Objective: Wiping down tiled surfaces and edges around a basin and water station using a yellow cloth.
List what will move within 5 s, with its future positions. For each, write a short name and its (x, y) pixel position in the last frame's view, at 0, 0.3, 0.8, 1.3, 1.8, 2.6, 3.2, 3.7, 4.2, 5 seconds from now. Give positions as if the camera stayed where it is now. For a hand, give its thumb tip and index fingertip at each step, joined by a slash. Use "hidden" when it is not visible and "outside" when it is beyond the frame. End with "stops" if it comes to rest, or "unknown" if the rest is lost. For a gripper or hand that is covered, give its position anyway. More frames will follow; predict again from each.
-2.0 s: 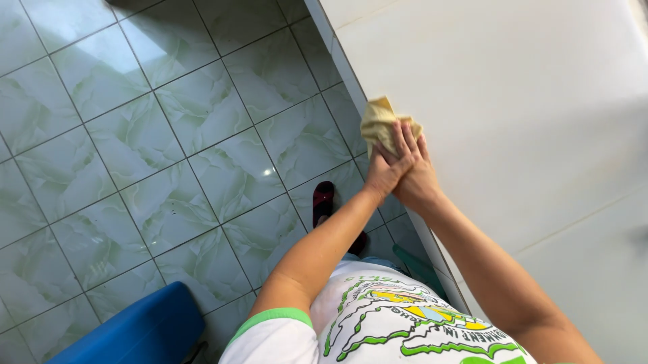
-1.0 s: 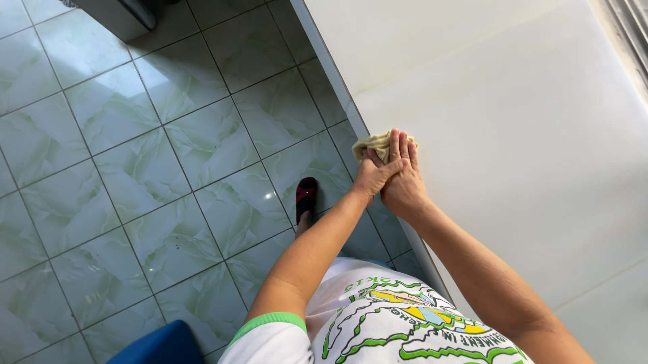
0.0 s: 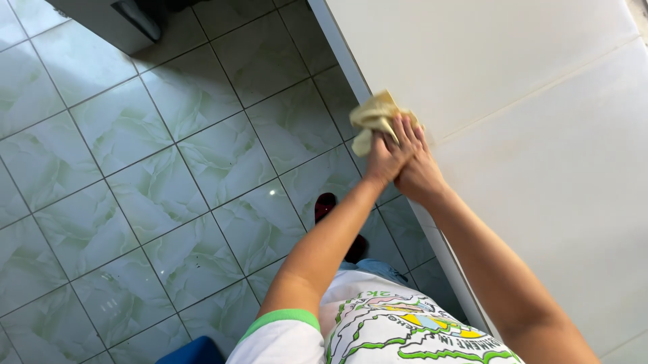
yellow cloth: (380, 119) (424, 204) (390, 126) outside outside (364, 79) outside outside outside outside
left hand: (413, 143)/(399, 121) (462, 238)/(436, 200) (419, 139)/(393, 118) outside outside (398, 94)/(383, 80) outside outside outside outside
right hand: (393, 163)/(383, 130) (431, 247)/(429, 214) (396, 157)/(386, 123) outside outside (366, 118)/(363, 80) outside outside (317, 3)/outside outside

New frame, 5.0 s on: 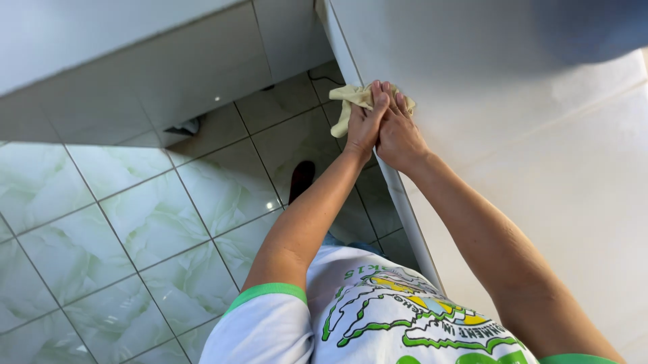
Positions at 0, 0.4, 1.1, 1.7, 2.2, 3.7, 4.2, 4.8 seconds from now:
yellow cloth: (362, 102) (311, 8) (390, 165) (386, 19) outside outside outside outside
left hand: (384, 94)/(375, 85) outside (404, 194)/(389, 168) (371, 52)/(380, 15) outside outside outside outside
right hand: (378, 128)/(367, 94) (344, 33)/(323, 1) (412, 191)/(394, 165) (388, 59)/(388, 20) outside outside outside outside

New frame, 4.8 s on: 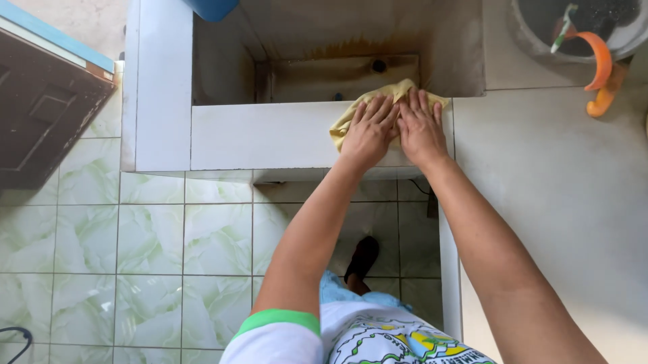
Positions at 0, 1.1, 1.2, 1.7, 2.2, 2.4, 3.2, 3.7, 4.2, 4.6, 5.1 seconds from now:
yellow cloth: (387, 111) (354, 105) (355, 106) (324, 124) (298, 135) (275, 127) (259, 113) (254, 92) (158, 92) (179, 104) (368, 124)
left hand: (393, 133)/(397, 107) (352, 121)/(361, 99) (348, 126)/(357, 107) (311, 154)/(320, 133) (284, 159)/(295, 143) (254, 162)/(266, 143) (251, 149)/(256, 127) (240, 125)/(249, 104) (138, 124)/(149, 102) (176, 132)/(180, 109) (376, 152)/(399, 137)
right hand: (401, 119)/(401, 96) (367, 111)/(366, 94) (363, 125)/(359, 108) (323, 143)/(325, 125) (299, 154)/(300, 136) (270, 149)/(272, 131) (261, 138)/(255, 115) (257, 114)/(254, 101) (149, 107)/(145, 95) (193, 122)/(187, 111) (396, 141)/(398, 139)

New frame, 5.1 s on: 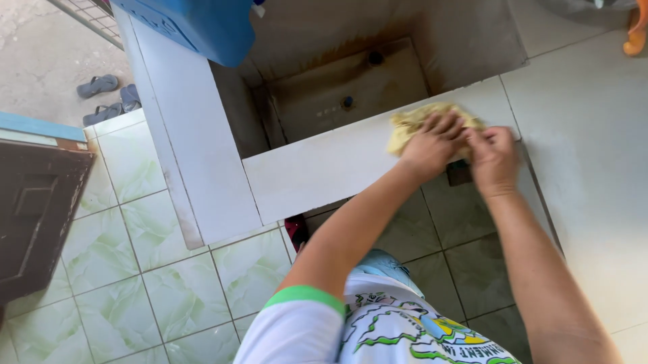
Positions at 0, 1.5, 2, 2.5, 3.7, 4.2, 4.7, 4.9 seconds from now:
yellow cloth: (430, 126) (282, 154) (331, 135) (174, 166) (300, 178) (444, 132) (400, 136) (340, 156)
left hand: (447, 152)/(467, 131) (285, 183)/(300, 160) (323, 161)/(341, 151) (162, 167)/(177, 171) (271, 185)/(296, 175) (426, 134)/(450, 126) (373, 145)/(394, 138) (310, 158)/(332, 153)
right hand: (470, 137)/(471, 134) (303, 172)/(298, 159) (338, 159)/(341, 149) (177, 193)/(183, 187) (275, 189)/(301, 175) (433, 138)/(457, 128) (378, 153)/(377, 151) (314, 170)/(315, 166)

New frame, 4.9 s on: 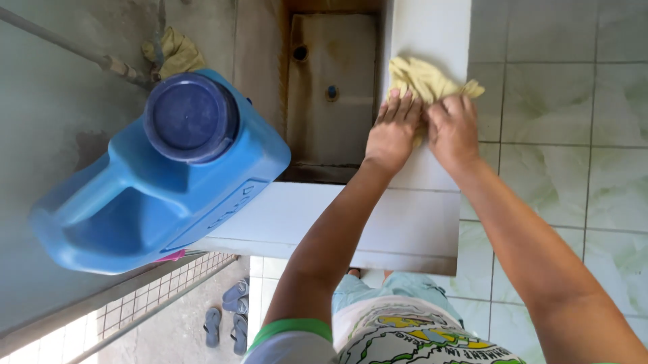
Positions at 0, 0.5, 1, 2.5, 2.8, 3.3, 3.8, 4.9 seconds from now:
yellow cloth: (427, 86) (393, 216) (419, 83) (387, 258) (387, 262) (372, 226) (347, 199) (353, 209)
left hand: (409, 123)/(415, 97) (373, 257)/(379, 227) (411, 107)/(403, 77) (373, 281)/(376, 261) (392, 282)/(382, 255) (370, 253)/(357, 223) (347, 225)/(337, 202) (379, 228)/(365, 212)
right hand: (431, 118)/(429, 115) (387, 254)/(382, 232) (418, 107)/(409, 78) (394, 296)/(395, 289) (401, 305)/(396, 289) (380, 268)/(369, 253) (364, 240)/(349, 228) (400, 230)/(386, 229)

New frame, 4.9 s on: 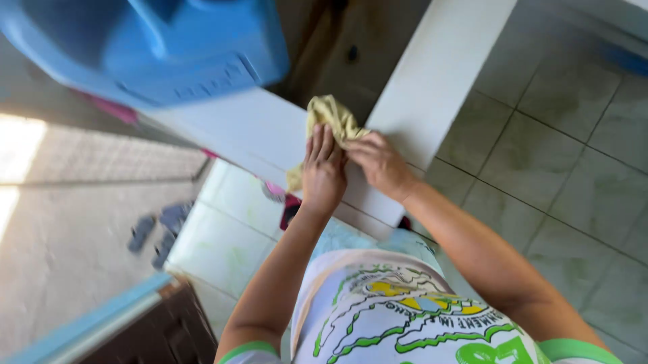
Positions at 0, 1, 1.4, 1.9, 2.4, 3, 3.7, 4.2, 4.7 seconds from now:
yellow cloth: (326, 129) (385, 148) (455, 27) outside outside outside outside outside outside
left hand: (342, 159)/(336, 139) (405, 167)/(391, 138) (475, 44)/(459, 15) outside outside outside outside outside outside
right hand: (360, 168)/(347, 161) (415, 158)/(408, 153) (489, 27)/(487, 24) outside outside outside outside outside outside

